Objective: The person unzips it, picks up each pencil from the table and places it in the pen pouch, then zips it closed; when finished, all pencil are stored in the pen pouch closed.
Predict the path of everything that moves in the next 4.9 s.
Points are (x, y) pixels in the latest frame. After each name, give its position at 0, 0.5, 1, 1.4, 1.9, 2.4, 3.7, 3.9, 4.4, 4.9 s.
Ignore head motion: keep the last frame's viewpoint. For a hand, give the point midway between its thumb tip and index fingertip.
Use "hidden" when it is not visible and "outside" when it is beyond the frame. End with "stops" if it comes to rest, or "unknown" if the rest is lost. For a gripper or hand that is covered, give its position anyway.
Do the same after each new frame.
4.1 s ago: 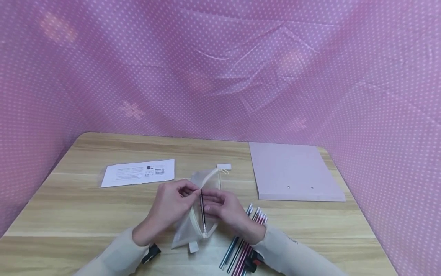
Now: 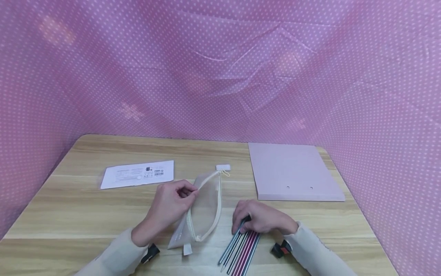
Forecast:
blue striped pencil: (234, 239) (226, 226) (222, 205) (232, 207) (222, 208) (212, 214) (197, 211) stops
right hand: (233, 230) (230, 223) (228, 209) (225, 207) (214, 200) (206, 199) (215, 190) (220, 186) (232, 186) (239, 196)

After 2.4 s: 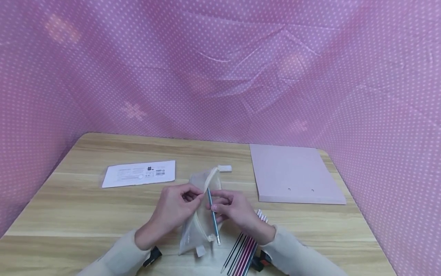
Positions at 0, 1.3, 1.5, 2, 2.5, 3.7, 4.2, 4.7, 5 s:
blue striped pencil: (214, 214) (199, 212) stops
black striped pencil: (234, 250) (234, 250) (234, 250) (234, 250) (234, 250) (234, 250) (237, 252) (238, 241) (232, 238)
right hand: (207, 199) (217, 190) (222, 187) (234, 186) (240, 196) (231, 231) (235, 234) (237, 231) (234, 229)

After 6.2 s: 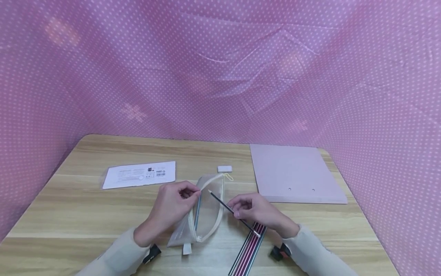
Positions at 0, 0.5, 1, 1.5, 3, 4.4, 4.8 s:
black striped pencil: (234, 214) (228, 206) (215, 208) (201, 209) hidden hidden hidden
right hand: (228, 210) (222, 201) (211, 198) (212, 196) (243, 191) (241, 243) (242, 243)

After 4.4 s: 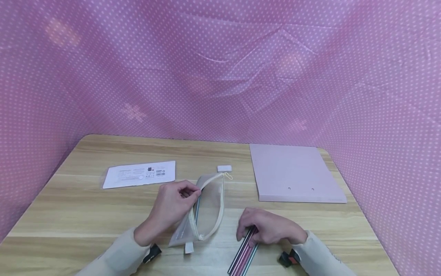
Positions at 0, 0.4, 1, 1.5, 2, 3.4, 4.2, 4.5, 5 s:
black striped pencil: (241, 248) (241, 248) (237, 244) (231, 215) (238, 214) (215, 210) (211, 209) (210, 208) (202, 195)
right hand: (241, 242) (242, 242) (239, 237) (233, 217) (229, 211) (211, 195) (209, 194) (212, 193) (214, 194)

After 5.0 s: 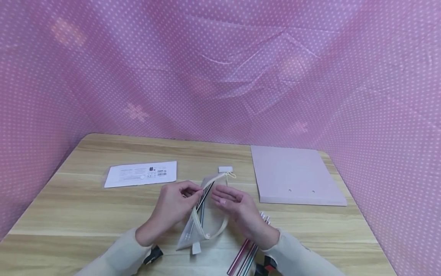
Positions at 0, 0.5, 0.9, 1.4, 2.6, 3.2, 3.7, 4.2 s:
red striped pencil: (239, 255) (239, 255) (239, 255) (239, 255) (243, 242) (242, 241) (241, 240) (245, 223)
red striped pencil: (243, 256) (243, 256) (243, 256) (243, 256) (246, 246) (239, 242) stops
teal striped pencil: (248, 259) (248, 259) (248, 259) (248, 259) (243, 247) stops
right hand: (215, 194) (231, 192) (247, 191) (243, 221) (248, 234) (246, 231) (245, 229) (244, 221)

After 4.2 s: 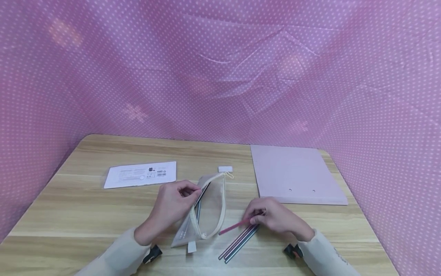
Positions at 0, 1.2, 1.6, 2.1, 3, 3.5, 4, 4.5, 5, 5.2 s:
red striped pencil: (241, 223) (236, 212) (233, 209) (227, 207) (211, 214) (202, 206) hidden hidden hidden hidden
right hand: (244, 221) (231, 210) (226, 205) (220, 201) (206, 200) (208, 198) (219, 193) (242, 189) (247, 199) (243, 216)

